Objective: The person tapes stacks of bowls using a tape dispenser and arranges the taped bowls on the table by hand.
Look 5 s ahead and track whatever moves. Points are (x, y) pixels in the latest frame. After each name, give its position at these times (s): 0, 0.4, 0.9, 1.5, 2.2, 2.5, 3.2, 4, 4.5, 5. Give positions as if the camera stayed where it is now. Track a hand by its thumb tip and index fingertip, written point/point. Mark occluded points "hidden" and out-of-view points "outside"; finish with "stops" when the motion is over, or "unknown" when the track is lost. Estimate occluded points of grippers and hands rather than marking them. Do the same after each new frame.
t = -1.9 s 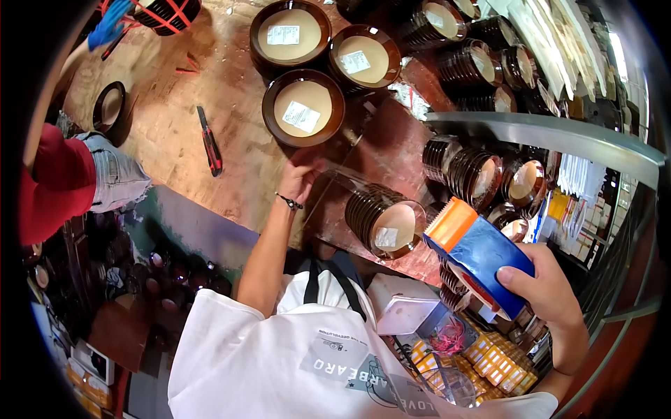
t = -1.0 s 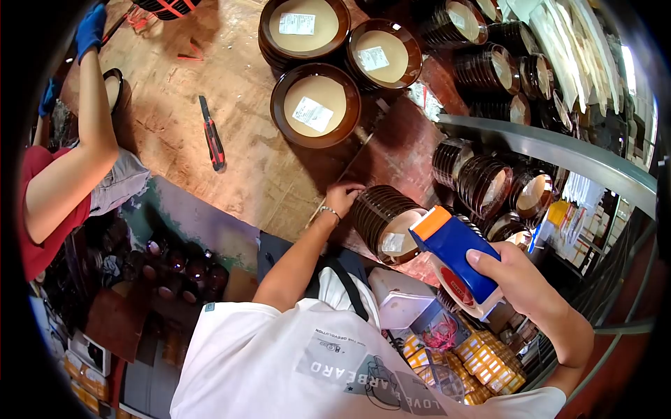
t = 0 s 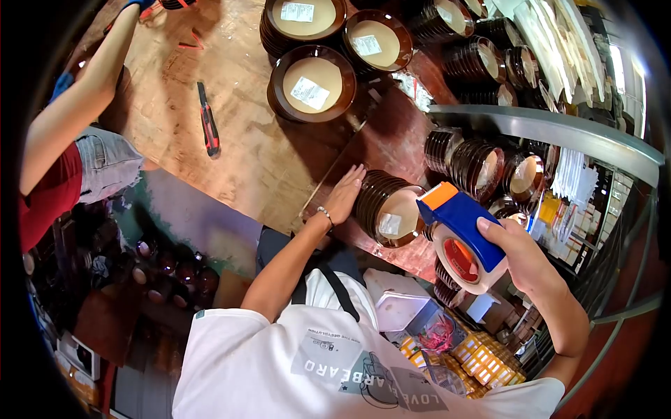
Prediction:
blue and orange tape dispenser: (462, 235) (462, 258) (466, 265) (458, 264) (421, 266) (425, 274) (408, 235) (415, 250) (375, 216) (386, 234)
stack of brown glazed bowls: (389, 208) (389, 208) (389, 208) (395, 209) (388, 207) (390, 208) (372, 155) (373, 158) (361, 144) (347, 171)
left hand: (357, 177)/(360, 166) (372, 182)/(385, 175) (390, 214)/(398, 184) (388, 211)/(406, 180) (384, 209)/(406, 178) (386, 211)/(406, 181) (374, 126)/(374, 134) (391, 128)/(388, 122) (370, 115)/(374, 119) (353, 137)/(350, 151)
right hand: (479, 217)/(464, 234) (482, 243)/(461, 253) (488, 251)/(462, 250) (467, 270)/(460, 268) (425, 276)/(422, 270) (428, 285)/(425, 272) (418, 239)/(405, 231) (424, 256)/(416, 249) (385, 224)/(375, 217) (402, 231)/(397, 224)

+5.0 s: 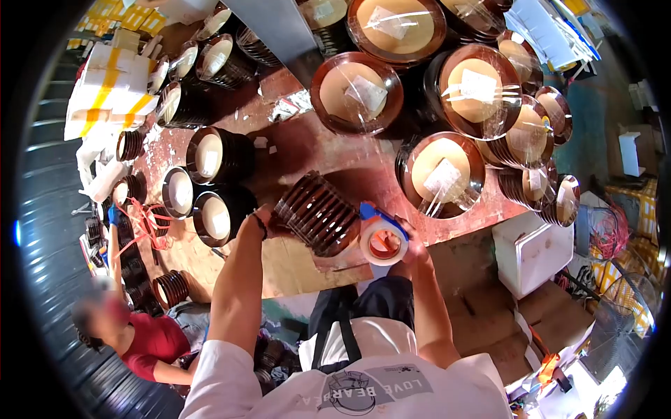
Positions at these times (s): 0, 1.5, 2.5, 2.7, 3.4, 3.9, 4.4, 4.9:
blue and orange tape dispenser: (383, 236) (385, 255) (388, 290) (380, 293) (369, 286) (380, 282) (367, 281) (382, 256)
stack of brown glazed bowls: (317, 214) (357, 251) (361, 248) (366, 248) (342, 253) (341, 231) (357, 247) (353, 225)
left hand: (282, 199)/(296, 205) (350, 255)/(356, 225) (369, 265)/(382, 252) (374, 262)/(387, 251) (347, 246)/(347, 231) (351, 211)/(350, 202) (355, 241)/(375, 220) (357, 206)/(353, 189)
right hand: (400, 217)/(388, 215) (406, 246)/(391, 238) (409, 280)/(396, 283) (402, 285)/(389, 289) (389, 280)/(377, 274) (401, 275)/(388, 272) (389, 275)/(379, 269) (405, 248)/(393, 245)

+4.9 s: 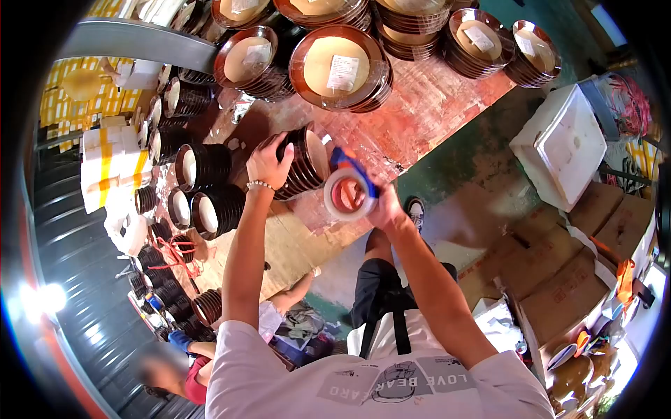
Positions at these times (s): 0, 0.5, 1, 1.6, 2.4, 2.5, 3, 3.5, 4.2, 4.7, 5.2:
blue and orange tape dispenser: (350, 186) (341, 204) (330, 191) (337, 229) (329, 239) (318, 233) (311, 278) (322, 228) (315, 181) (324, 176) (313, 181)
stack of brown glazed bowls: (299, 162) (295, 169) (288, 167) (287, 167) (280, 171) (278, 171) (275, 170) (277, 170) (286, 174) (283, 173) (269, 177)
left hand: (291, 142)/(285, 131) (268, 140)/(263, 146) (279, 163)/(265, 137) (272, 162)/(253, 147) (257, 172)/(244, 161) (258, 171)/(243, 159) (260, 169)/(243, 157) (266, 169)/(246, 158) (262, 191)/(258, 177) (264, 197)/(261, 179) (262, 174)/(237, 171)
right hand: (371, 170)/(359, 172) (362, 188)/(349, 193) (350, 171)/(339, 176) (354, 216)/(343, 218) (333, 232)/(332, 230) (321, 226)/(322, 224) (308, 262)/(309, 281) (315, 205)/(317, 224) (298, 188)/(311, 183) (309, 187)/(322, 176) (300, 192)/(313, 180)

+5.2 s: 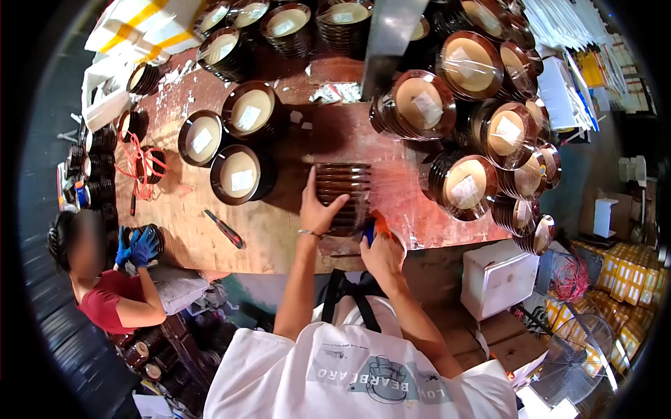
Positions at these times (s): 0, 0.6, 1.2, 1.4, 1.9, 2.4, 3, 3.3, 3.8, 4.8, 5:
blue and orange tape dispenser: (382, 233) (389, 235) (360, 232) (366, 235) (386, 245) (374, 185) (384, 178) (399, 190) (384, 174) (387, 223) (388, 224)
stack of brown glazed bowls: (343, 198) (314, 197) (305, 196) (297, 197) (296, 198) (318, 198) (331, 189) (349, 193) (335, 193) (344, 255) (348, 257)
left hand: (345, 195)/(313, 166) (284, 189)/(295, 181) (273, 174)/(291, 174) (268, 176)/(288, 176) (266, 178)/(284, 177) (290, 183)/(295, 176) (324, 219)/(297, 178) (312, 220)/(301, 203) (309, 197)/(307, 196) (329, 274)/(313, 262) (333, 277)/(316, 264)
right hand: (366, 234)/(379, 229) (390, 237)/(399, 241) (344, 246)/(357, 237) (366, 249)/(377, 248) (385, 253)/(393, 251) (361, 189)/(375, 190) (370, 191)/(384, 182) (385, 206)/(396, 197) (374, 193)/(387, 179) (389, 236)/(389, 233) (389, 236)/(391, 231)

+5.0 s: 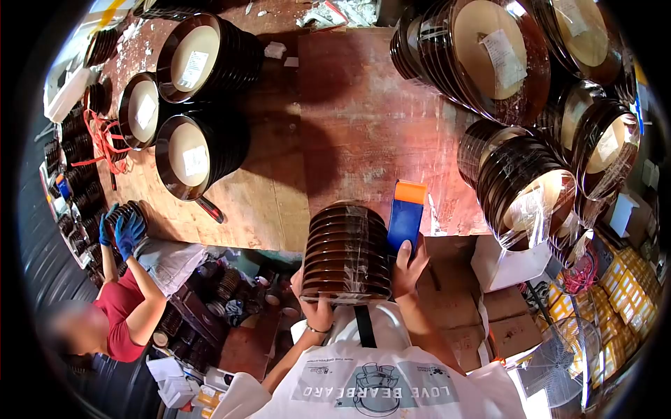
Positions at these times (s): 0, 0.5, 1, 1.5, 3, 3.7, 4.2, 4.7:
blue and orange tape dispenser: (406, 217) (409, 227) (409, 226) (389, 204) (418, 230) (437, 216) (434, 211) (428, 211)
stack of brown glazed bowls: (347, 253) (352, 261) (351, 263) (351, 257) (329, 204) outside outside outside
left hand: (325, 284)/(305, 265) (336, 291)/(311, 269) (341, 288)/(330, 268) (325, 289)/(307, 263) (294, 228)/(299, 217) (261, 9)/(267, 1) (259, 1)/outside (250, 0)/(266, 4)
right hand: (405, 239)/(409, 225) (408, 250)/(414, 238) (402, 250)/(415, 234) (372, 246)/(406, 205) (410, 235)/(414, 231) (430, 220)/(430, 220) (428, 204)/(429, 204) (421, 216)/(423, 215)

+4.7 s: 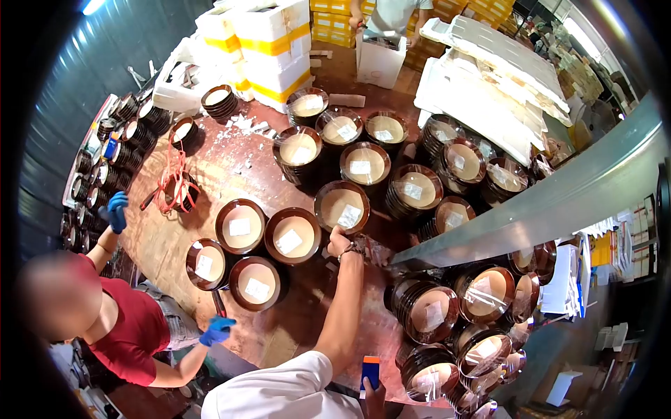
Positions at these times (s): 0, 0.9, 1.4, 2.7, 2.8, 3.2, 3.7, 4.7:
blue and orange tape dispenser: (370, 375) (342, 291) (330, 263) (320, 284) (321, 289) (334, 333) (355, 389) (364, 390)
stack of brown glazed bowls: (292, 236) (292, 236) (293, 237) (297, 251) (296, 255) (308, 296) (332, 362) (346, 369)
left hand: (338, 225)/(343, 231) (289, 192)/(285, 187) (299, 211)/(297, 207) (283, 229)/(282, 226) (285, 233)/(285, 231) (308, 271)/(308, 270) (321, 323)/(318, 318) (330, 225)/(319, 219)
right hand: (365, 377)/(366, 377) (329, 291)/(331, 287) (325, 256)/(325, 261) (316, 275)/(314, 274) (317, 280)/(315, 279) (330, 326)/(330, 324) (338, 388)/(349, 380) (345, 388)/(359, 381)

